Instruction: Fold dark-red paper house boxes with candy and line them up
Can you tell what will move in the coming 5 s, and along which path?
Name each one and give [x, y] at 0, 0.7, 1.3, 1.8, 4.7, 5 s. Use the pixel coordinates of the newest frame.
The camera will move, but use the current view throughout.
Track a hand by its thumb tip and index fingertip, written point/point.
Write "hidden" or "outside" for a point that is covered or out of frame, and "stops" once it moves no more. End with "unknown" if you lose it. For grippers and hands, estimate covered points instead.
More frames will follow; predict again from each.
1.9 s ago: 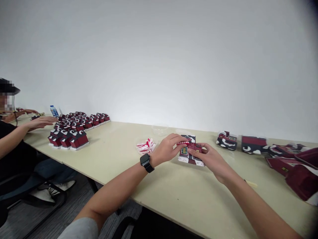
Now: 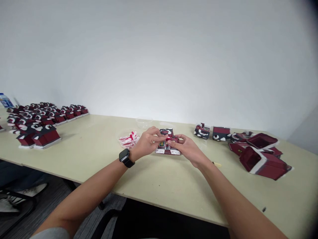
dark-red house box with snowy roof: [168, 142] [166, 144] [167, 144] [162, 146] [47, 134] [47, 134]
dark-red house box with snowy roof: [202, 131] [202, 131] [202, 131] [202, 131] [191, 127] [168, 142]
left hand: [163, 139]/[170, 139] [167, 137]/[166, 135] [167, 138]/[163, 136] [170, 143]/[161, 131] [190, 128]/[197, 123] [160, 132]/[176, 140]
right hand: [167, 141]/[171, 138] [166, 140]/[166, 134] [167, 141]/[165, 132] [161, 147]/[166, 133] [203, 126]/[200, 122] [175, 143]/[180, 130]

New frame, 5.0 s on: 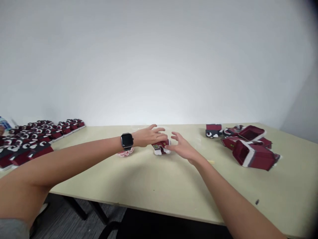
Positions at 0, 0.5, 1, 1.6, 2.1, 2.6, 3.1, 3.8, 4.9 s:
dark-red house box with snowy roof: [161, 147] [154, 155] [154, 155] [158, 145] [155, 147] [156, 147] [154, 147] [154, 147] [107, 178]
red-and-white striped candy piece: hidden hidden hidden [155, 132] [157, 142] [157, 142] [157, 143] [158, 146] hidden
left hand: [151, 138]/[167, 143] [130, 142]/[125, 144] [129, 140]/[126, 141] [156, 133]/[157, 138] [154, 142]/[156, 143] [149, 141]/[157, 141] [153, 142]/[154, 144] [160, 146]/[158, 139] [116, 171]/[119, 160]
right hand: [166, 147]/[171, 133] [158, 156]/[157, 148] [157, 156]/[157, 149] [161, 143]/[162, 145] [158, 144]/[161, 149] [159, 143]/[161, 148] [158, 145]/[159, 148] [158, 147]/[159, 141] [159, 144]/[159, 143]

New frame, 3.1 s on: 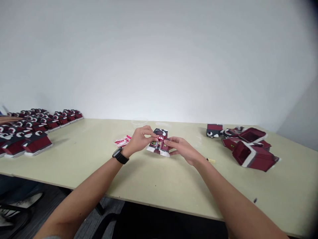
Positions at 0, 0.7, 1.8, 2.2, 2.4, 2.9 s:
dark-red house box with snowy roof: [160, 143] [161, 143] [113, 171] [63, 155] [54, 147] [50, 144]
left hand: [157, 138]/[158, 140] [164, 142]/[161, 134] [118, 165]/[122, 154] [71, 151]/[73, 140] [63, 145]/[59, 136] [62, 141]/[52, 133]
right hand: [162, 141]/[162, 144] [162, 142]/[163, 136] [164, 139]/[162, 139] [164, 141]/[162, 140] unknown

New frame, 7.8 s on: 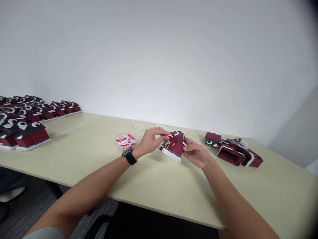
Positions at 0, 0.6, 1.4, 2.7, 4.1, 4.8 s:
dark-red house box with snowy roof: [173, 146] [174, 147] [176, 149] [162, 157] [60, 146] [50, 138]
left hand: [171, 137]/[172, 136] [171, 139]/[174, 138] [172, 141]/[173, 143] [179, 146]/[172, 137] [68, 147]/[67, 132] [126, 125]/[128, 115]
right hand: [182, 149]/[175, 137] [182, 146]/[174, 140] [182, 148]/[173, 140] [164, 157]/[166, 135] [166, 155]/[161, 140] [170, 146]/[166, 143]

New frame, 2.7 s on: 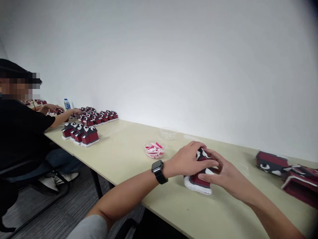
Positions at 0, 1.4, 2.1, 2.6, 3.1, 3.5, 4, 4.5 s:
dark-red house box with snowy roof: [200, 173] [108, 145] [104, 138] stops
dark-red house box with snowy roof: [303, 188] [303, 188] [303, 188] [307, 184] [241, 163] [234, 165] [211, 162] [208, 164]
red-and-white striped candy piece: hidden hidden hidden hidden hidden [180, 140] [212, 156] [209, 158]
left hand: [220, 163]/[209, 150] [112, 146]/[112, 134] [159, 133]/[161, 124] [162, 135]/[162, 138] [157, 145]/[157, 145] [184, 141]/[185, 140] [207, 158]/[215, 157] [205, 159]/[212, 161]
right hand: [199, 172]/[200, 147] [201, 171]/[194, 152] [207, 160]/[201, 156] [293, 174]/[294, 175] [240, 161]/[241, 161] [235, 165]/[242, 152] [211, 163]/[206, 158] [211, 165]/[205, 160]

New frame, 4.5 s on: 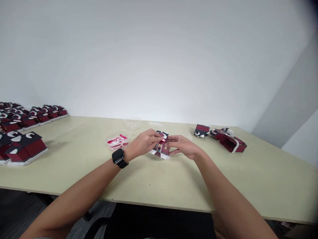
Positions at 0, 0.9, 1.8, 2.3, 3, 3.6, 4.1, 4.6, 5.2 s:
dark-red house box with snowy roof: [161, 145] [158, 145] [161, 148] [143, 163] [58, 150] [45, 148] stops
dark-red house box with snowy roof: [233, 143] [233, 143] [233, 143] [233, 143] [233, 143] [233, 143] [230, 141] [202, 139] [160, 136]
red-and-white striped candy piece: [162, 139] [160, 142] [163, 147] hidden hidden hidden hidden hidden hidden
left hand: [159, 141]/[165, 141] [161, 138]/[162, 136] [165, 142]/[161, 140] [143, 159]/[144, 146] [66, 144]/[52, 143] [109, 135]/[107, 132] [121, 142]/[117, 140] [124, 133]/[124, 135] [150, 132]/[150, 133]
right hand: [164, 145]/[161, 142] [163, 145]/[158, 139] [163, 150]/[160, 142] [157, 148]/[152, 138] [159, 144]/[156, 141] [181, 135]/[179, 132] [217, 136]/[218, 135] unknown

